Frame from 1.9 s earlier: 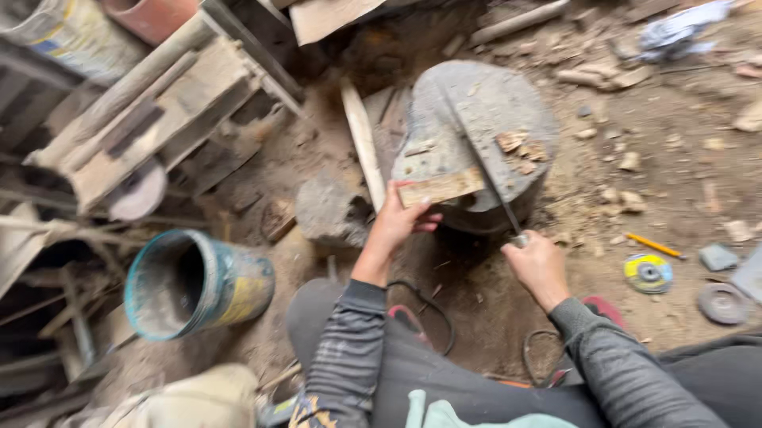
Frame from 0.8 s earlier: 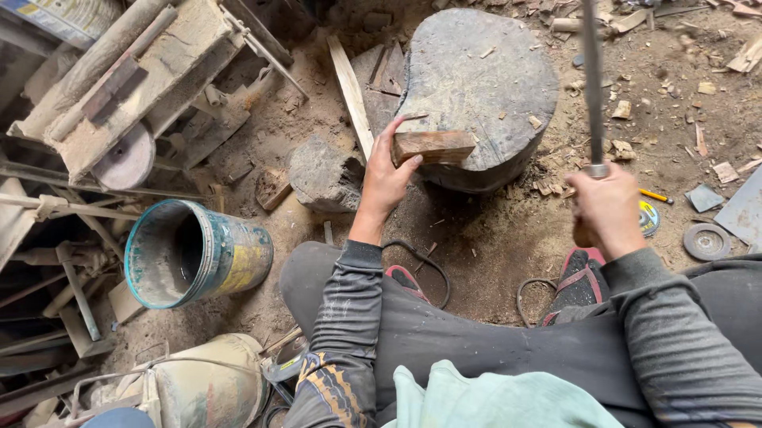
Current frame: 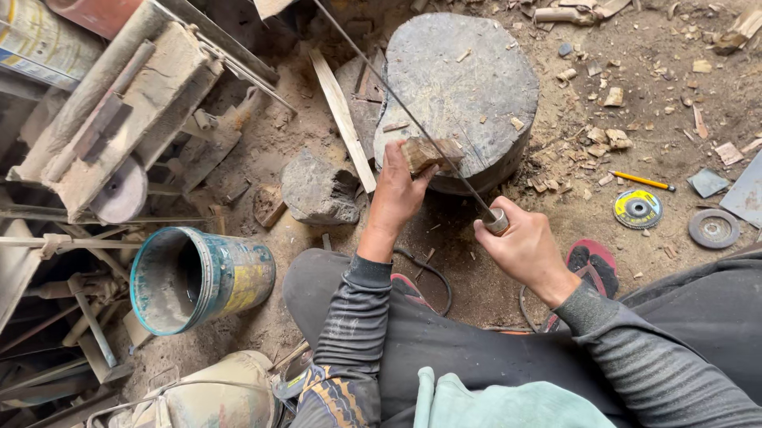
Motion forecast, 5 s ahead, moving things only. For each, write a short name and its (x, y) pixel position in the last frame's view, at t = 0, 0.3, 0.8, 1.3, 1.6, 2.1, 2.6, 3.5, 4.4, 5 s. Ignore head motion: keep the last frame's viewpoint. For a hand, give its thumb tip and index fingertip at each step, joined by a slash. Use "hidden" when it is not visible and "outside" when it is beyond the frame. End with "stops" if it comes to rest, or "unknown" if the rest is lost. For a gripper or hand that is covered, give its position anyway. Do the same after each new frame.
wooden block: (431, 155) (430, 156) (432, 155) (432, 157) (437, 151) (438, 123) (440, 149) (437, 153) (441, 152) (439, 141)
machete with wooden handle: (419, 128) (421, 142) (417, 140) (442, 141) (445, 139) (537, 112) (493, 115) (452, 125) (465, 124) (491, 119)
left hand: (432, 167)/(406, 141) (427, 171)/(403, 140) (429, 168)/(401, 146) (437, 167)/(401, 129) (433, 165)/(419, 129) (451, 137)/(425, 108) (429, 151)/(425, 134) (435, 168)/(410, 134) (433, 172)/(412, 141) (400, 142)/(407, 150)
right hand: (482, 223)/(498, 228) (489, 229)/(502, 232) (486, 231)/(499, 230) (491, 227)/(504, 227) (485, 228)/(500, 229) (509, 198)/(526, 203) (498, 208)/(511, 212) (490, 224)/(502, 218) (488, 212)/(502, 215) (497, 208)/(507, 211)

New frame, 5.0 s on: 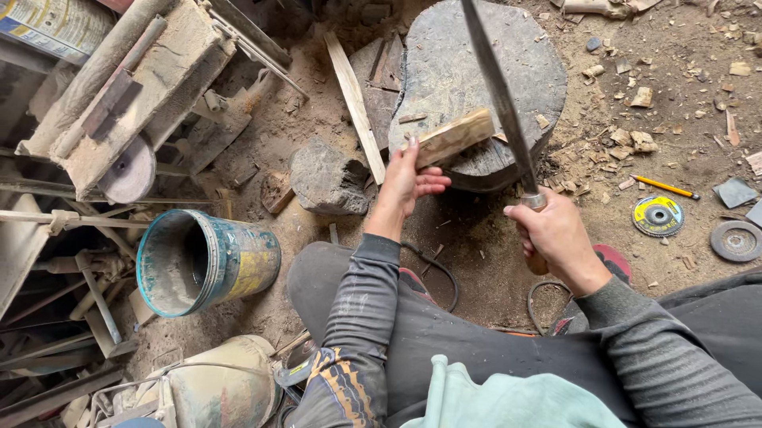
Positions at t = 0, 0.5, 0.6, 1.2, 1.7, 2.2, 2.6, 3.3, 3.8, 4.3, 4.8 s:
wooden block: (450, 138) (435, 146) (429, 147) (438, 131) (440, 128) (427, 126) (423, 110) (419, 123) (437, 117) (450, 136) (456, 142)
machete with wooden handle: (506, 117) (491, 121) (485, 122) (448, 129) (449, 119) (496, 130) (491, 131) (490, 132) (489, 127) (467, 127) (462, 125)
left hand: (410, 138)/(417, 146) (402, 132)/(401, 153) (395, 131)/(386, 144) (403, 128)/(414, 127) (406, 128)/(417, 134) (372, 124)/(382, 111) (404, 114)/(399, 102) (415, 115)/(384, 102) (418, 112)/(407, 94) (453, 149)/(428, 118) (455, 158)/(437, 127)
right hand: (509, 209)/(519, 211) (503, 212)/(513, 213) (501, 214)/(513, 217) (495, 220)/(505, 216) (504, 210)/(512, 213) (502, 209)/(514, 217) (503, 211)/(519, 213) (503, 210)/(519, 214) (503, 209)/(519, 203) (505, 218)/(519, 202) (506, 218)/(513, 216)

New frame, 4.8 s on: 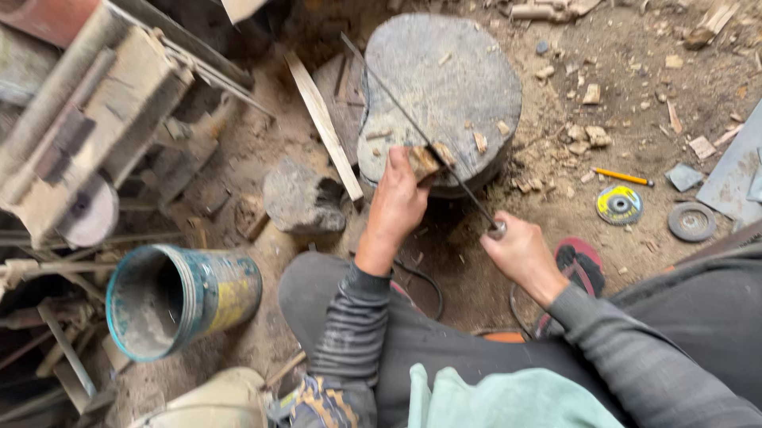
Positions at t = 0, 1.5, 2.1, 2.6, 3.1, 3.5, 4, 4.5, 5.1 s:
wooden block: (425, 162) (430, 176) (427, 171) (429, 183) (431, 181) (429, 182) (425, 183) (426, 185) (434, 200)
machete with wooden handle: (430, 145) (443, 115) (439, 115) (403, 135) (413, 127) (427, 149) (438, 158) (438, 160) (432, 142)
left hand: (426, 177)/(405, 149) (432, 190)/(408, 170) (429, 194)/(404, 172) (432, 201)/(410, 177) (435, 200)/(411, 177) (433, 199)/(412, 178) (428, 199)/(409, 180) (434, 200)/(408, 181) (427, 189)/(440, 192)
right hand: (481, 230)/(488, 228) (485, 226)/(493, 233) (485, 235)/(500, 231) (477, 249)/(491, 244) (480, 242)/(498, 237) (476, 237)/(488, 221) (484, 235)/(495, 217) (487, 227)/(497, 225) (471, 223)/(474, 219)

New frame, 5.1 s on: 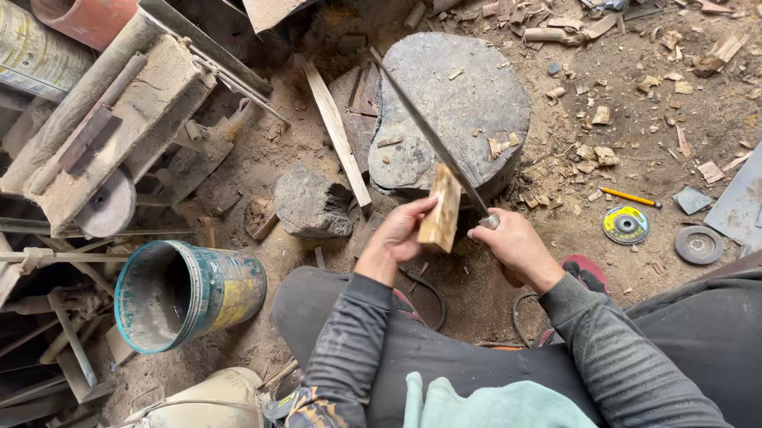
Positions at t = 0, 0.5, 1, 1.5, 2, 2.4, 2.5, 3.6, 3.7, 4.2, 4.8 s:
wooden block: (441, 208) (436, 171) (426, 165) (426, 163) (424, 171) (425, 172) (428, 173) (433, 182) (428, 180) (433, 180) (431, 188)
machete with wooden handle: (443, 152) (466, 134) (425, 140) (433, 144) (427, 151) (423, 156) (446, 161) (429, 166) (431, 153) (447, 175) (431, 165)
left hand: (435, 197)/(447, 202) (449, 183)/(425, 155) (438, 174)/(413, 152) (434, 175)/(405, 155) (434, 182)/(409, 160) (434, 183)/(410, 162) (433, 182)/(403, 156) (438, 188)/(413, 169) (439, 191)/(413, 173) (440, 189)/(414, 171) (442, 184)/(413, 165)
right hand: (475, 233)/(478, 230) (486, 233)/(498, 232) (478, 243)/(488, 241) (477, 245)/(486, 230) (470, 244)/(475, 237) (479, 238)/(486, 242) (475, 233)/(480, 235) (480, 234)/(484, 232) (469, 239)/(473, 233) (481, 228)/(488, 226) (480, 228)/(484, 217)

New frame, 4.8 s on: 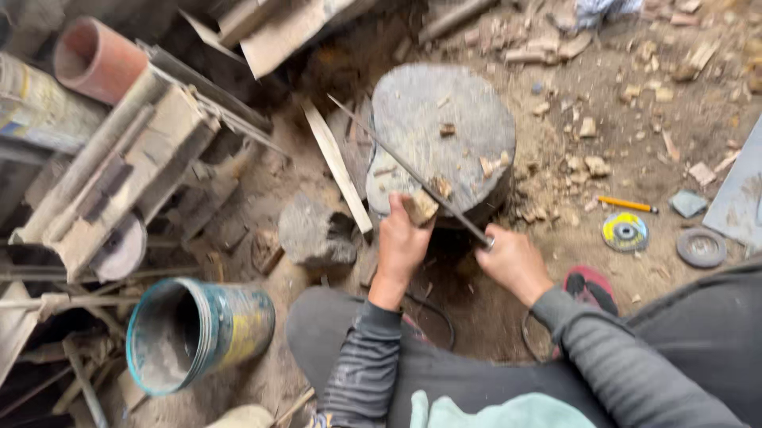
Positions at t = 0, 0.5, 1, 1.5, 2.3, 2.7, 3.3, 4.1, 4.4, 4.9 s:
wooden block: (423, 206) (424, 200) (425, 197) (428, 195) (426, 200) (430, 204) (429, 199) (431, 196) (420, 185) (421, 191)
machete with wooden handle: (421, 183) (410, 196) (440, 169) (452, 177) (423, 157) (439, 181) (441, 175) (425, 142) (445, 178) (447, 182)
left hand: (433, 201)/(403, 185) (432, 211)/(408, 190) (430, 210)/(412, 186) (437, 211)/(415, 185) (439, 208)/(418, 184) (439, 209)/(419, 184) (440, 215)/(419, 184) (440, 209)/(424, 182) (430, 202)/(408, 177) (426, 204)/(407, 184)
right hand: (476, 240)/(479, 229) (461, 244)/(470, 237) (465, 248)/(466, 245) (486, 244)/(491, 231) (477, 242)/(483, 228) (479, 237)/(487, 229) (477, 245)/(487, 233) (477, 242)/(493, 246) (485, 257)/(491, 250) (478, 242)/(487, 231)

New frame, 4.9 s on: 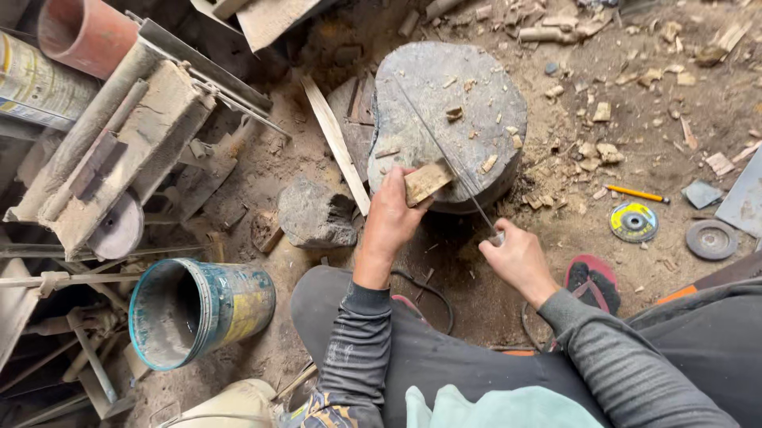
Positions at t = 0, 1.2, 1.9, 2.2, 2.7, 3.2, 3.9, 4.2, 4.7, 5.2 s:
wooden block: (427, 182) (409, 179) (406, 151) (404, 149) (402, 179) (406, 187) (408, 200) (406, 193) (407, 187) (404, 184)
machete with wooden handle: (454, 172) (461, 170) (469, 156) (470, 156) (474, 151) (473, 152) (471, 154) (466, 150) (407, 143) (400, 167)
left hand: (432, 195)/(413, 174) (407, 185)/(374, 172) (434, 172)/(391, 164) (446, 173)/(426, 147) (353, 174)/(371, 173) (383, 183)/(379, 181) (388, 219)/(381, 197) (389, 212)/(382, 194) (408, 200)/(384, 191) (406, 205)/(382, 194)
right hand: (482, 236)/(492, 224) (487, 238)/(497, 244) (479, 235)/(488, 227) (480, 236)/(493, 222) (477, 235)/(493, 219) (477, 234)/(492, 222) (474, 230)/(486, 231) (473, 228)/(487, 228) (464, 240)/(474, 240) (462, 251)/(468, 246)

